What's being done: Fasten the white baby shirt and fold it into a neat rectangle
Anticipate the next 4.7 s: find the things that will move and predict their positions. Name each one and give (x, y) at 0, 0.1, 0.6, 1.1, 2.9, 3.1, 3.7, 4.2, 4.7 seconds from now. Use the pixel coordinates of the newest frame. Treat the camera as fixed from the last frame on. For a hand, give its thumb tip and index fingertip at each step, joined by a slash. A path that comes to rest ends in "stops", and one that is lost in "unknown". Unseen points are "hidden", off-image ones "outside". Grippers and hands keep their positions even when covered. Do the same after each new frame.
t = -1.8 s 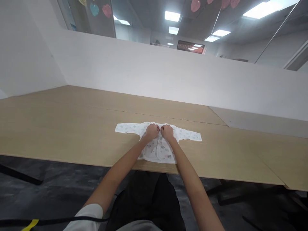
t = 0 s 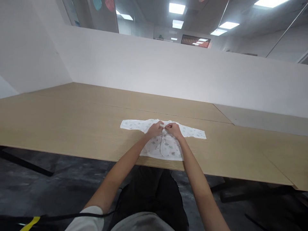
left hand: (162, 128)/(163, 125) (161, 130)/(162, 126) (161, 132)/(163, 126) (162, 131)/(164, 126) (163, 140)/(164, 134) (163, 140)/(164, 134) (164, 140)/(165, 135) (161, 127)/(161, 124) (161, 126)/(162, 125)
right hand: (166, 128)/(165, 129) (166, 131)/(164, 132) (166, 133)/(164, 133) (166, 131)/(165, 132) (166, 142)/(164, 141) (165, 141)/(165, 141) (165, 141)/(166, 139) (167, 131)/(166, 131) (165, 127)/(165, 127)

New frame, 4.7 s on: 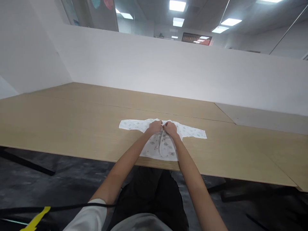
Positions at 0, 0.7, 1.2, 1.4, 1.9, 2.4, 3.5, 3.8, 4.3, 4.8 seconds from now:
left hand: (161, 126)/(162, 124) (162, 125)/(164, 124) (163, 124)/(164, 124) (164, 124)/(164, 123) (162, 124)/(164, 121) (159, 130)/(161, 131) (162, 131)/(164, 130) (163, 131)/(164, 130) stops
right hand: (164, 127)/(165, 127) (167, 126)/(166, 127) (166, 126)/(165, 127) (165, 125)/(164, 126) (166, 125)/(166, 127) (162, 129)/(166, 133) (166, 132)/(168, 133) stops

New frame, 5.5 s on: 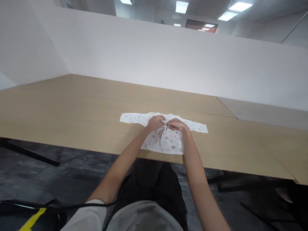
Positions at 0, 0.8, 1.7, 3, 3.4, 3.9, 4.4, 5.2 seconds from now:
white patterned baby shirt: (163, 133) (163, 135) (163, 135) (162, 135) (162, 135) (163, 133) (162, 132) (161, 126)
left hand: (164, 124)/(165, 121) (164, 136)/(165, 134) (163, 134)/(163, 131) (164, 134)/(165, 133) (162, 135)/(163, 133) (156, 129)/(157, 122) (135, 115)/(133, 115) (126, 126)/(125, 126)
right hand: (166, 126)/(169, 126) (166, 135)/(169, 135) (166, 134)/(165, 134) (165, 134)/(167, 135) (165, 134)/(166, 135) (164, 132)/(169, 133) (194, 125)/(192, 124) (204, 135)/(199, 135)

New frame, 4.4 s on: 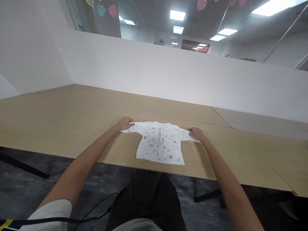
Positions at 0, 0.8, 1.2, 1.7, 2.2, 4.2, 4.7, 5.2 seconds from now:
white patterned baby shirt: (161, 141) (160, 135) (159, 135) (160, 136) (162, 136) stops
left hand: (135, 124)/(132, 124) (125, 135)/(124, 135) (122, 128)/(120, 130) (121, 129)/(119, 129) (123, 129)/(121, 127) (170, 131)/(170, 125) (169, 138)/(172, 134) (147, 140)/(151, 138)
right hand: (192, 134)/(190, 133) (202, 145)/(197, 145) (206, 151)/(199, 145) (205, 145)/(206, 147) (196, 129)/(195, 128) unknown

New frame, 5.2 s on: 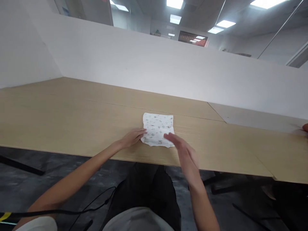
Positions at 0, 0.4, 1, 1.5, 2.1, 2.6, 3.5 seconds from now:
left hand: (143, 135)/(147, 133) (140, 139)/(146, 135) (141, 142)/(145, 139) (142, 138)/(146, 137) (144, 116)/(144, 114) (145, 121)/(144, 118) (141, 119)/(143, 118)

